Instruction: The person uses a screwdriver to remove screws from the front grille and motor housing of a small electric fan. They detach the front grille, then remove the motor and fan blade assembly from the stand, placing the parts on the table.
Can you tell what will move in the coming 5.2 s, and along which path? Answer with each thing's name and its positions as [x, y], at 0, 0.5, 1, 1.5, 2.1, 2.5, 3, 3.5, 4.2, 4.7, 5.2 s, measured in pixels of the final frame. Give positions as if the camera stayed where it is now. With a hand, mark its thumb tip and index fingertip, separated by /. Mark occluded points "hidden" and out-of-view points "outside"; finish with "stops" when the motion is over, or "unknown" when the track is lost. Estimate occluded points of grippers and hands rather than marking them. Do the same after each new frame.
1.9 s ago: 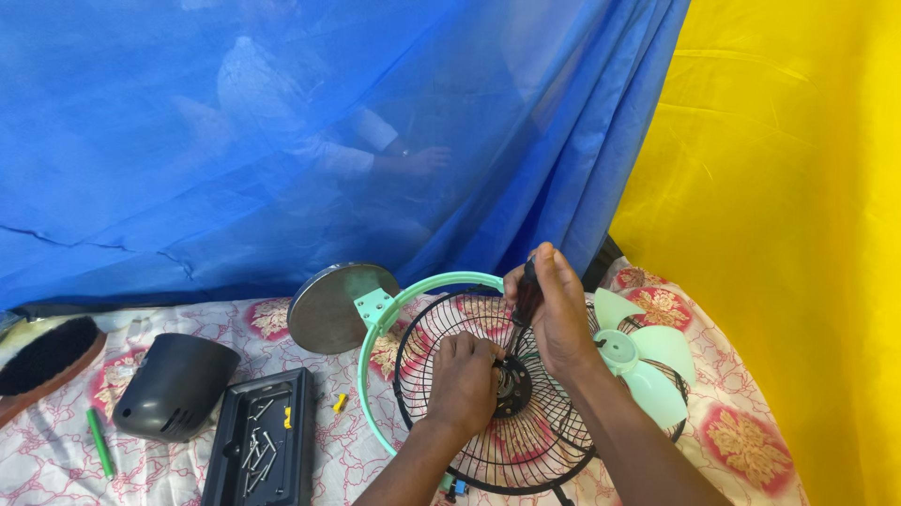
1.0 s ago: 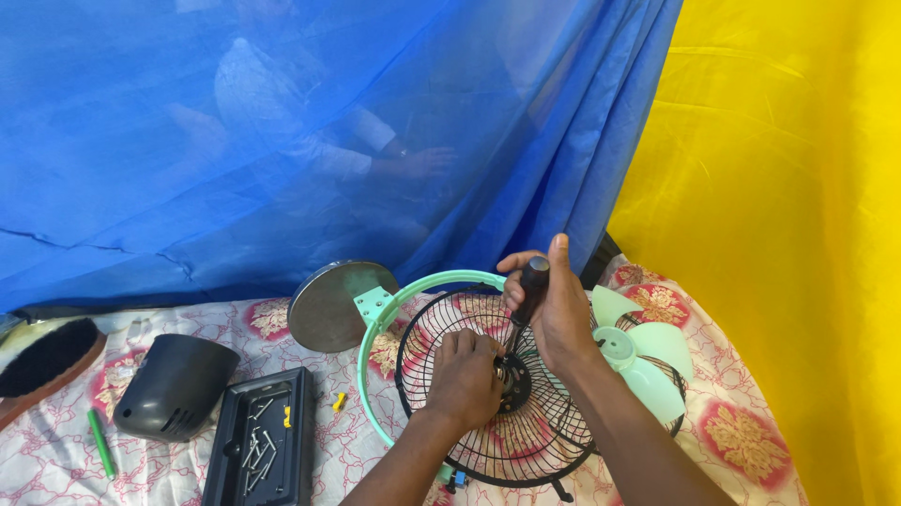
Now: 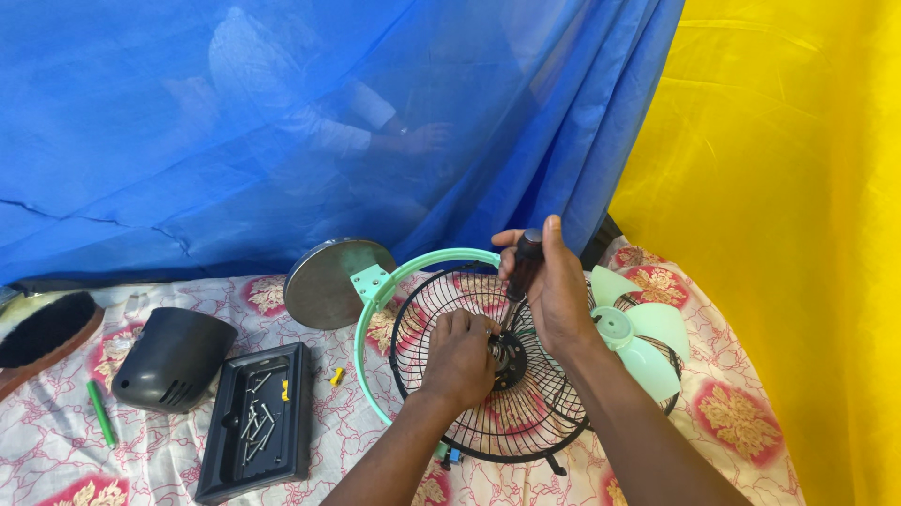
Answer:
left hand: [490, 359]/[493, 328] [479, 357]/[487, 325] [485, 365]/[485, 323] [491, 363]/[488, 329] [487, 358]/[486, 326] [487, 352]/[489, 326] [483, 352]/[490, 324] [484, 354]/[489, 324] [472, 355]/[479, 329] [473, 352]/[470, 327] [460, 366]/[463, 321]
right hand: [556, 221]/[502, 243] [552, 227]/[510, 244] [553, 222]/[514, 243] [536, 228]/[523, 232] [555, 216]/[519, 236] [570, 215]/[508, 234] [568, 219]/[528, 246] [559, 215]/[522, 237] [529, 226]/[513, 237] [566, 218]/[515, 239] [556, 218]/[505, 239]

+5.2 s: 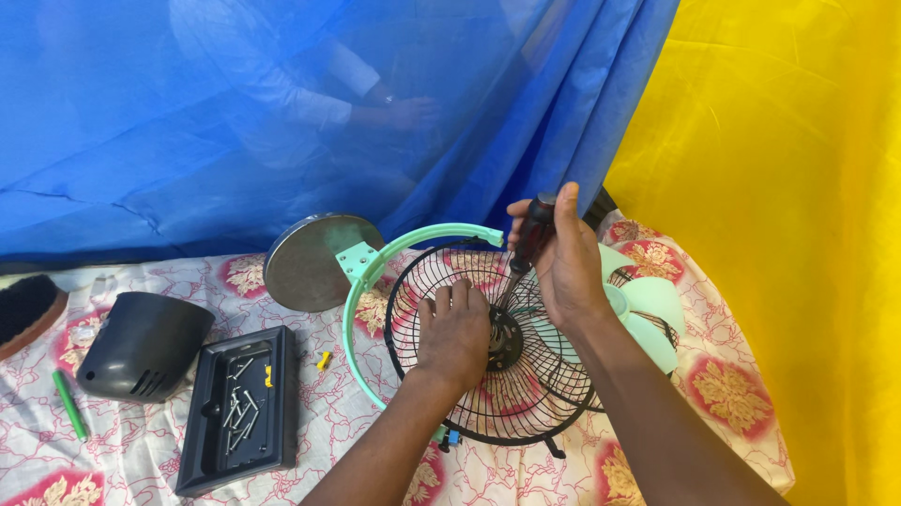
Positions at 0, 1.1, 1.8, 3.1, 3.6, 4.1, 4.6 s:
left hand: [467, 344]/[469, 298] [476, 335]/[488, 303] [474, 339]/[488, 305] [480, 337]/[491, 306] [477, 334]/[490, 306] [475, 336]/[489, 306] [481, 336]/[483, 303]
right hand: [578, 188]/[519, 211] [566, 198]/[538, 213] [575, 193]/[516, 217] [567, 198]/[531, 217] [579, 202]/[534, 214] [589, 189]/[520, 209] [588, 189]/[510, 209]

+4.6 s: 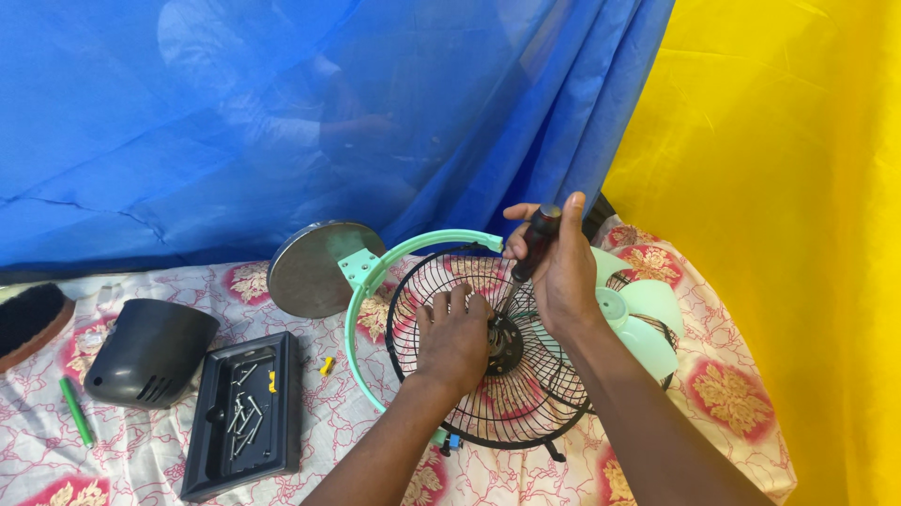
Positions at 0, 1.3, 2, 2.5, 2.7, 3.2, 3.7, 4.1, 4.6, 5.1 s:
black-handled screwdriver: [528, 263] [541, 265] [543, 309] [538, 321] [541, 322] [542, 322] [543, 320] [542, 322] [543, 320] [554, 271]
left hand: [483, 341]/[484, 308] [502, 331]/[495, 314] [499, 316]/[483, 311] [503, 320]/[491, 311] [499, 330]/[505, 318] [503, 320]/[490, 313] [498, 325]/[499, 306] [499, 321]/[491, 313] [504, 327]/[488, 302] [500, 328]/[499, 319]
right hand: [587, 195]/[511, 215] [602, 192]/[531, 224] [498, 284]/[517, 310] [514, 327]/[522, 319] [516, 330]/[524, 326] [512, 325]/[518, 324] [510, 317]/[514, 324] [508, 318]/[514, 327] [511, 312]/[515, 321] [521, 221]/[526, 239]

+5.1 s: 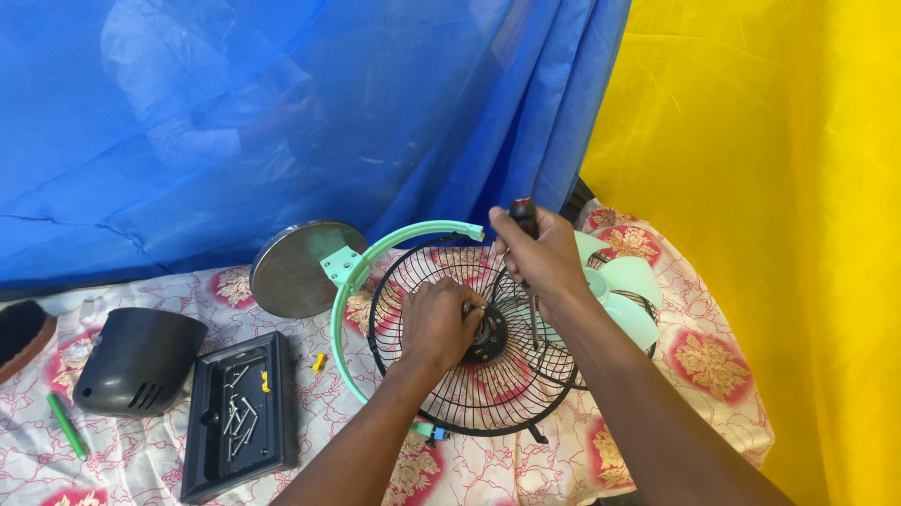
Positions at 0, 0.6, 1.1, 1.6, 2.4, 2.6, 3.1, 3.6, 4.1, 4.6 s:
black-handled screwdriver: [528, 256] [511, 253] [512, 257] [509, 256] [509, 256] [510, 255] [513, 254] [503, 254] stops
right hand: [494, 210]/[501, 226] [501, 206]/[510, 224] [503, 213]/[511, 232] [498, 212]/[506, 236] [497, 209]/[511, 237] [500, 209]/[512, 235] [504, 207]/[517, 230] [518, 196]/[509, 212] [548, 190]/[487, 208] [554, 186]/[493, 214]

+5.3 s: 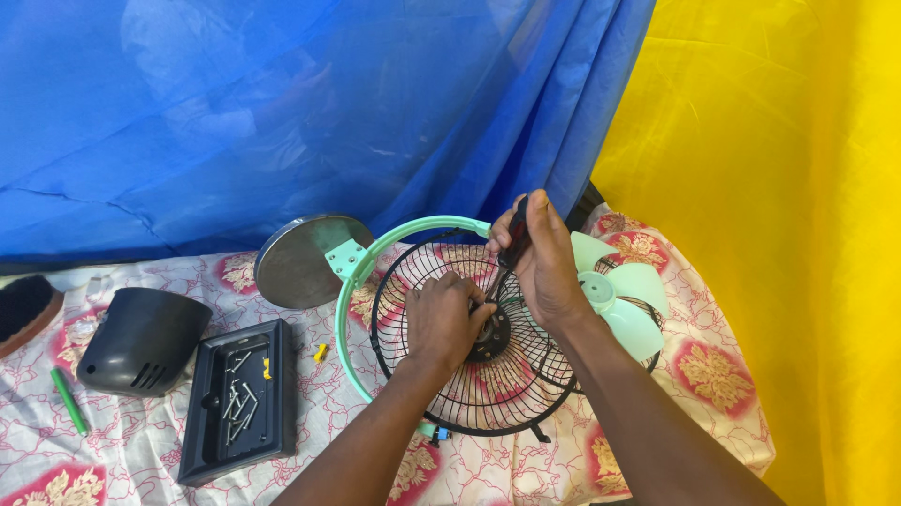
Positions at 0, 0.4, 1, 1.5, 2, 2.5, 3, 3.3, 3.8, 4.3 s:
black-handled screwdriver: [512, 250] [506, 248] [514, 250] [505, 247] [506, 246] [514, 246] [510, 242] [508, 243] [518, 253] [535, 279]
left hand: [493, 312]/[478, 306] [487, 312]/[483, 302] [497, 313]/[480, 302] [502, 309]/[479, 309] [497, 317]/[480, 296] [488, 311]/[481, 300] [497, 305]/[478, 306] [499, 300]/[481, 310] [495, 310]/[490, 283] [499, 303]/[483, 283]
right hand: [546, 189]/[515, 212] [540, 196]/[489, 217] [568, 182]/[493, 214] [554, 183]/[490, 211] [546, 186]/[496, 216] [570, 186]/[514, 203] [560, 186]/[499, 198] [552, 182]/[505, 201] [570, 182]/[500, 213] [522, 207]/[513, 268]

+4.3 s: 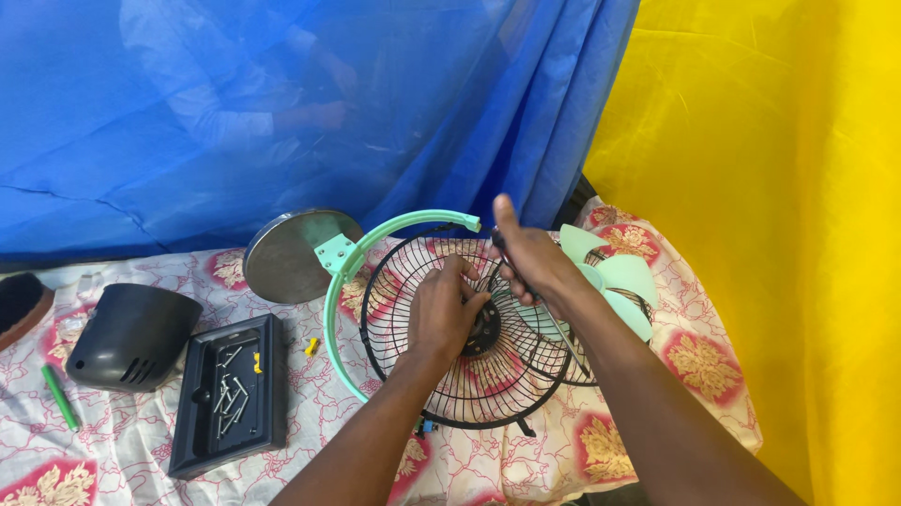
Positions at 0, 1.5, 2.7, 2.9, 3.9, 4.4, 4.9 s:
black-handled screwdriver: [521, 274] [524, 312] [514, 242] [505, 240] [498, 238] stops
left hand: [486, 298]/[470, 279] [476, 308]/[475, 288] [480, 303]/[463, 283] [476, 301]/[471, 279] [472, 306]/[472, 294] [471, 301]/[465, 296] [474, 301]/[476, 288]
right hand: [507, 202]/[500, 263] [483, 285]/[492, 304] [499, 195]/[499, 200] [501, 190]/[502, 193] [504, 186]/[501, 191] [496, 192]/[493, 198] [494, 192]/[489, 197]

